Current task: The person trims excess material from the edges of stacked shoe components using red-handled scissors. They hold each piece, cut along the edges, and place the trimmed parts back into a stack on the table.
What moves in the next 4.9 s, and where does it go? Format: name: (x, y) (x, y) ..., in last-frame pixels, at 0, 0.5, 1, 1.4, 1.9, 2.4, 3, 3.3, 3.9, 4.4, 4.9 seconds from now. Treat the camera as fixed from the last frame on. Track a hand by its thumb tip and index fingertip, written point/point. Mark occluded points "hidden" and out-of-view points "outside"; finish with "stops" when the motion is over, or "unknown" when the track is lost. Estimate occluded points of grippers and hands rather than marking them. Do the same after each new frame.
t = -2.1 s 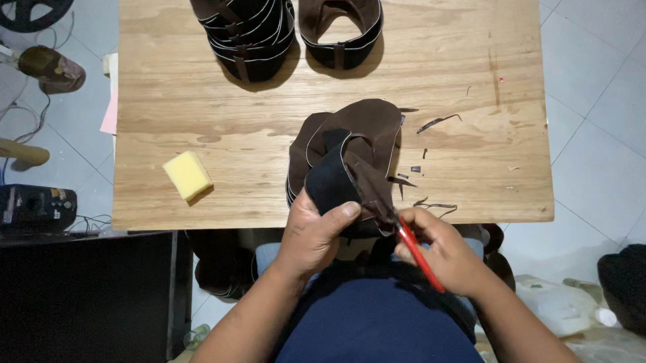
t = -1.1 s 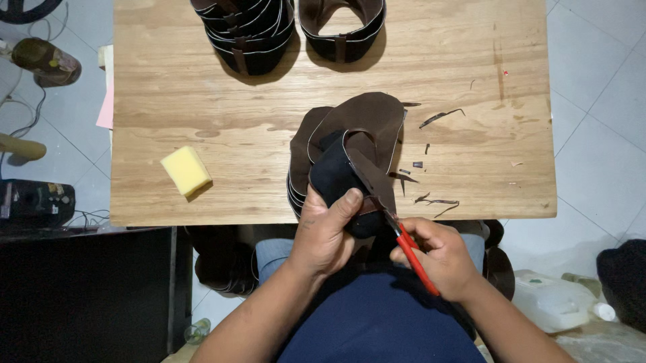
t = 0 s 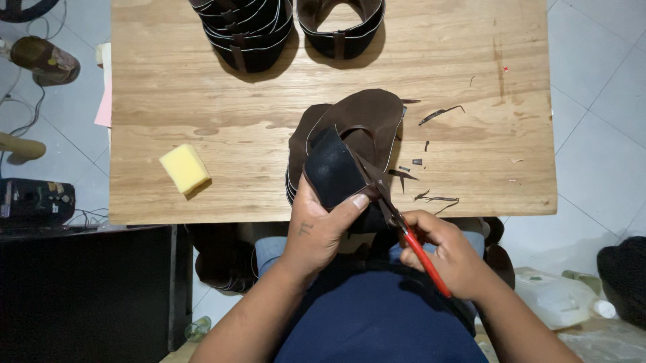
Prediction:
red-handled scissors: (402, 226) (435, 200) outside (327, 28) (367, 154) (421, 209) (398, 224) (399, 224) (407, 239) (407, 245) (405, 248)
black and brown shoe upper: (343, 176) (366, 171) outside (338, 10) stops
black and brown shoe upper: (363, 123) (363, 123) (363, 123) (363, 123) (319, 126) (291, 162) (316, 166) (317, 166) (333, 170) (337, 176) (334, 177)
left hand: (365, 197)/(349, 160) (383, 229)/(388, 197) (329, 208)/(315, 189) (309, 213)/(298, 192) (321, 211)/(301, 186) (334, 193)/(335, 162) (345, 200)/(344, 166) (346, 202)/(348, 173) (343, 193)/(340, 157) (345, 200)/(344, 169) (347, 197)/(344, 165)
right hand: (401, 256)/(399, 228) (402, 245)/(414, 208) (381, 6)/outside (332, 51)/(340, 23) (365, 164)/(377, 136) (407, 233)/(404, 211) (399, 248)/(391, 234) (402, 248)/(393, 236) (410, 259)/(401, 251) (418, 261)/(396, 261) (427, 254)/(392, 270)

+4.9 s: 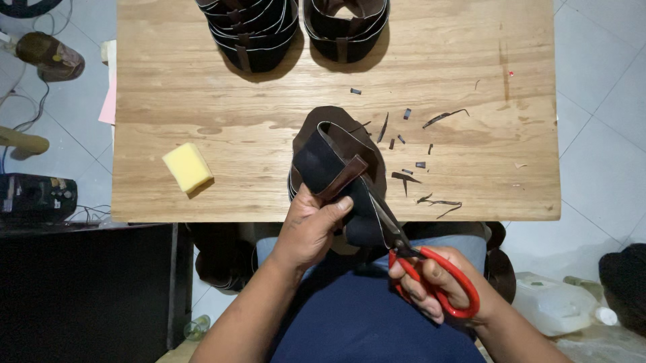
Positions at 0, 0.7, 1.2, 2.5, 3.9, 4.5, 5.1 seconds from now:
red-handled scissors: (408, 252) (475, 204) (452, 216) (405, 239) (409, 236) (407, 235) (487, 105)
black and brown shoe upper: (341, 182) (354, 185) (385, 176) (348, 185) (349, 186) (347, 185) (400, 93)
left hand: (351, 200)/(349, 167) (326, 203)/(358, 172) (404, 224)/(411, 198) (361, 203)/(342, 162) (369, 204)/(353, 166) (364, 200)/(351, 164) (361, 220)/(355, 185)
right hand: (431, 259)/(395, 274) (445, 235)/(447, 210) (416, 224)/(445, 201) (405, 260)/(403, 256) (403, 263)/(402, 241) (405, 262)/(404, 247) (434, 143)/(467, 119)

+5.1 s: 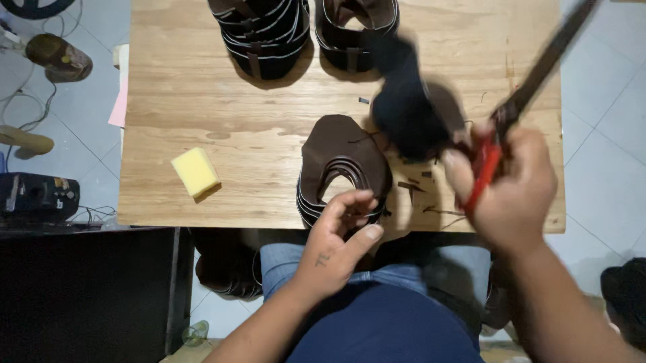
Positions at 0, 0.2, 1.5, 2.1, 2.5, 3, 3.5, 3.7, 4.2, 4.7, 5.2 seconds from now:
red-handled scissors: (505, 121) (416, 1) (338, 180) (428, 151) (459, 192) (414, 249) (410, 254) (409, 252) (406, 259) (406, 256) (402, 249)
black and brown shoe upper: (416, 106) outside (366, 23) stops
black and brown shoe upper: (345, 161) (345, 161) (345, 161) (348, 169) (343, 192) (345, 189) (346, 186) (346, 186) (342, 191) (347, 197) (352, 202)
left hand: (375, 231)/(369, 195) (345, 234)/(345, 214) (325, 242)/(321, 221) (352, 246)/(331, 214) (360, 228)/(363, 195) (362, 213)/(348, 175) (365, 218)/(356, 175) (366, 220)/(360, 181) (348, 213)/(341, 175) (362, 221)/(349, 175) (366, 227)/(354, 187)
right hand: (451, 157)/(483, 134) (401, 29)/outside (349, 196)/(353, 173) (387, 190)/(404, 167) (437, 220)/(432, 187) (418, 273)/(410, 263) (417, 279)/(399, 265) (419, 276)/(397, 267) (412, 278)/(397, 275) (406, 274)/(397, 269) (401, 269)/(395, 262)

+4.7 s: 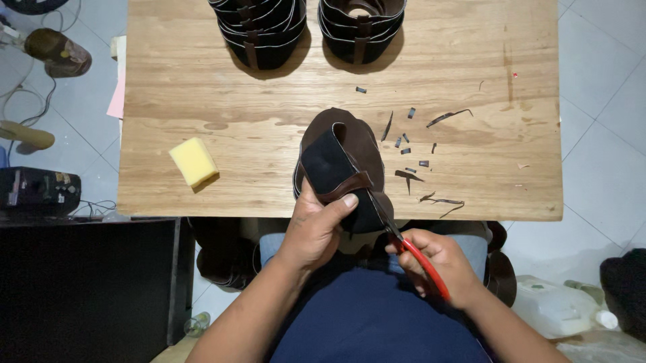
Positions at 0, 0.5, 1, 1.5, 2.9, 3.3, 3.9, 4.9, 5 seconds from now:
red-handled scissors: (400, 239) (396, 232) (407, 221) (416, 218) (326, 186) (331, 182) (407, 160) (396, 233) (397, 234)
black and brown shoe upper: (341, 179) (347, 186) (349, 182) (351, 185) (356, 6) stops
black and brown shoe upper: (353, 131) (353, 131) (353, 131) (353, 131) (353, 131) (353, 131) (311, 180) stops
left hand: (354, 202)/(342, 156) (359, 208)/(348, 170) (361, 203)/(353, 164) (362, 210)/(355, 170) (316, 208)/(283, 181) (322, 214)/(294, 189) (351, 231)/(328, 185) (341, 199)/(330, 160) (341, 198)/(331, 158)
right hand: (400, 256)/(391, 252) (395, 251)/(390, 246) (401, 246)/(396, 224) (406, 243)/(405, 227) (338, 202)/(339, 178) (341, 200)/(346, 179) (372, 198)/(383, 169) (397, 252)/(387, 245) (399, 253)/(387, 247)

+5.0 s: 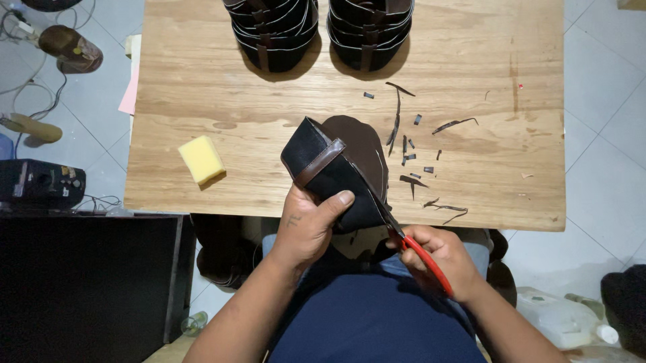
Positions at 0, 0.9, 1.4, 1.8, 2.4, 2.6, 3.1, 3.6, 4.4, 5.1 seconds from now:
red-handled scissors: (402, 235) (396, 241) (399, 246) (397, 241) (396, 243) (395, 242) (394, 241) (402, 248) (392, 240) (395, 232)
black and brown shoe upper: (331, 174) (333, 170) (332, 170) (338, 170) (334, 166) (331, 166) (337, 170) (336, 174) (348, 188) (351, 190)
left hand: (351, 197)/(342, 158) (328, 187)/(334, 158) (337, 196)/(343, 167) (343, 195)/(338, 157) (330, 181)/(331, 153) (329, 182)/(330, 154) (343, 189)/(339, 162) (337, 194)/(334, 163) (350, 205)/(340, 168) (363, 209)/(352, 173)
right hand: (404, 254)/(392, 248) (396, 259)/(384, 252) (411, 257)/(387, 262) (404, 255)/(387, 255) (406, 256)/(385, 259) (407, 254)/(385, 257) (389, 262)/(393, 244) (402, 268)/(403, 263) (391, 256)/(384, 248) (391, 250)/(389, 245)

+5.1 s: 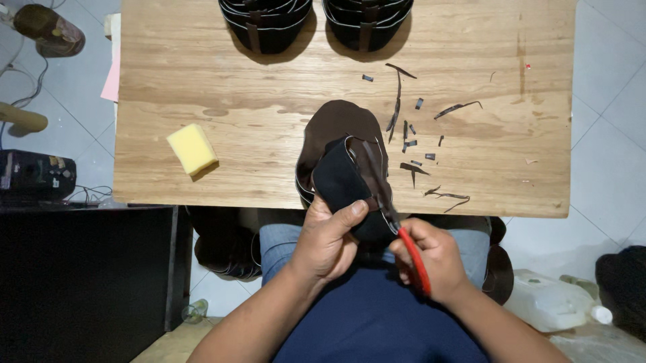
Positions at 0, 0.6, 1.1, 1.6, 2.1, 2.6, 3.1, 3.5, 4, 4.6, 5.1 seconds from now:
red-handled scissors: (398, 226) (405, 232) (441, 203) outside (372, 6) (369, 161) (436, 174) (412, 230) (414, 234) (412, 236) (406, 233)
black and brown shoe upper: (352, 188) (347, 182) (383, 172) outside outside outside stops
black and brown shoe upper: (341, 123) (341, 123) (341, 123) (341, 123) (341, 123) (344, 128) (333, 153) (327, 161) (336, 158) (334, 155) (345, 158)
left hand: (364, 205)/(352, 166) (360, 195)/(352, 165) (390, 229)/(394, 196) (324, 199)/(316, 179) (306, 202)/(284, 185) (319, 181)/(300, 154) (364, 210)/(367, 179) (348, 186)/(336, 146) (349, 183)/(336, 147) (350, 185)/(339, 149) (325, 178)/(330, 139)
right hand: (393, 245)/(391, 239) (399, 256)/(399, 241) (413, 249)/(425, 213) outside (361, 23)/outside (352, 165)/(366, 146) (421, 193)/(425, 150) (412, 253)/(396, 236) (423, 252)/(393, 244) (418, 251)/(395, 248) (409, 255)/(395, 247)

